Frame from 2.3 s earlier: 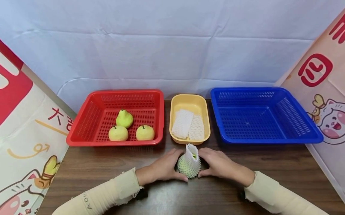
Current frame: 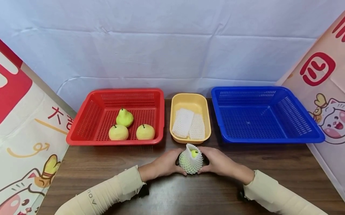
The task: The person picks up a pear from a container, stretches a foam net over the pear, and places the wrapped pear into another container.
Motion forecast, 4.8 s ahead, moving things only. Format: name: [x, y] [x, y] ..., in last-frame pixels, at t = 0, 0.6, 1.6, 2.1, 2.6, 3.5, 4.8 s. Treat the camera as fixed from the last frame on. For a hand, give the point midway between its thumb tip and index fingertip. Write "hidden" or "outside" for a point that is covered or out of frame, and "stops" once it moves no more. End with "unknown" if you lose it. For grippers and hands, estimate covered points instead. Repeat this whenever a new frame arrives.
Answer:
green pear in white foam net: [191, 161] [192, 155] [195, 148] [195, 149] [202, 142] [225, 115] [238, 100]
left hand: [191, 164] [192, 161] [193, 155] [194, 156] [189, 154] [163, 139] [162, 141]
right hand: [199, 161] [199, 158] [200, 146] [201, 146] [208, 137] [231, 113] [240, 100]

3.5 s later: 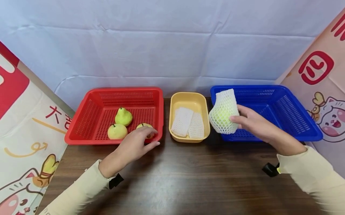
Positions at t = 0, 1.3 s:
green pear in white foam net: [224, 114] [237, 99]
right hand: [230, 112] [239, 99]

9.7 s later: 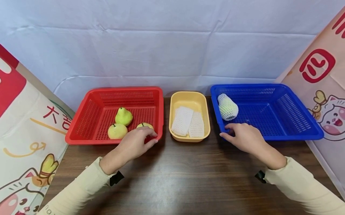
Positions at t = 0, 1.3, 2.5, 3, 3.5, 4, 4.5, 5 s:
round yellow pear: [144, 127] [144, 127] [145, 131] [145, 131] [145, 131] [143, 131] [141, 128] [140, 120]
left hand: [161, 139] [152, 111] [151, 131] [152, 130] [152, 131] [151, 131] [149, 125] [149, 117]

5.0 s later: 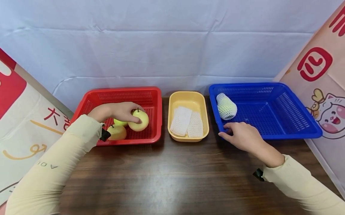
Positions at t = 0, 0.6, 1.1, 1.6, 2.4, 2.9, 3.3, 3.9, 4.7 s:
round yellow pear: [139, 121] [136, 118] [140, 121] [145, 127] [160, 141] [171, 148] [177, 154] [182, 161] [186, 162]
left hand: [147, 118] [143, 115] [146, 119] [150, 125] [166, 140] [177, 147] [184, 153] [189, 161] [193, 161]

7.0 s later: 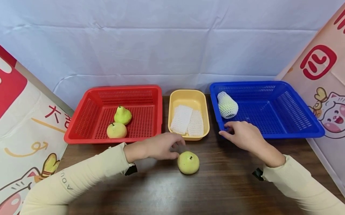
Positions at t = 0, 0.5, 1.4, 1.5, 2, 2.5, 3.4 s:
left hand: [186, 150] [189, 126] [183, 124] [184, 124] [182, 125] [182, 122] [184, 116]

